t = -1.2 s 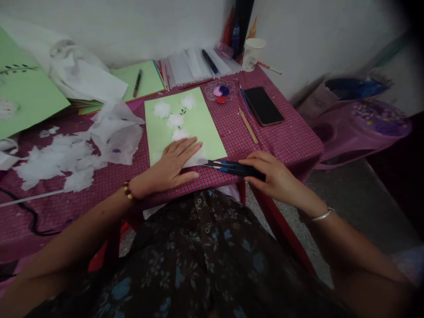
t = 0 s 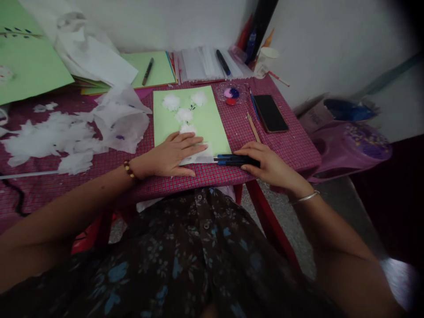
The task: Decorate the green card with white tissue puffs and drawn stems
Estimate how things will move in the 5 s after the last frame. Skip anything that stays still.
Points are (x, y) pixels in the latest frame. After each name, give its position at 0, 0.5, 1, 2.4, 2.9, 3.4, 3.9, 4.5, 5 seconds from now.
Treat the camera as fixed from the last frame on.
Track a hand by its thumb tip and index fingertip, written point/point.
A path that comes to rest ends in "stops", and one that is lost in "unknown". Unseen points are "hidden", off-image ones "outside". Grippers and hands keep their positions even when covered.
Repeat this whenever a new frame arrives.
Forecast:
bunch of blue and black pens: (237, 160) (238, 161) (240, 161) (250, 142) (247, 143) (249, 145) (252, 150) (251, 149) (248, 147)
translucent white strip: (199, 156) (198, 155) (191, 156) (191, 156) (213, 148) stops
left hand: (195, 175)/(208, 148) (195, 172)/(205, 151) (201, 144)/(214, 142) (229, 130)/(227, 133) (214, 164)/(226, 143) (212, 164)/(224, 145) (213, 163)/(223, 144) (213, 164)/(226, 139) (213, 159)/(224, 140)
right hand: (243, 165)/(232, 155) (242, 167)/(234, 156) (246, 167)/(237, 155) (256, 145)/(246, 135) (253, 147)/(243, 137) (253, 150)/(245, 138) (257, 156)/(250, 143) (256, 155)/(250, 142) (252, 153)/(245, 141)

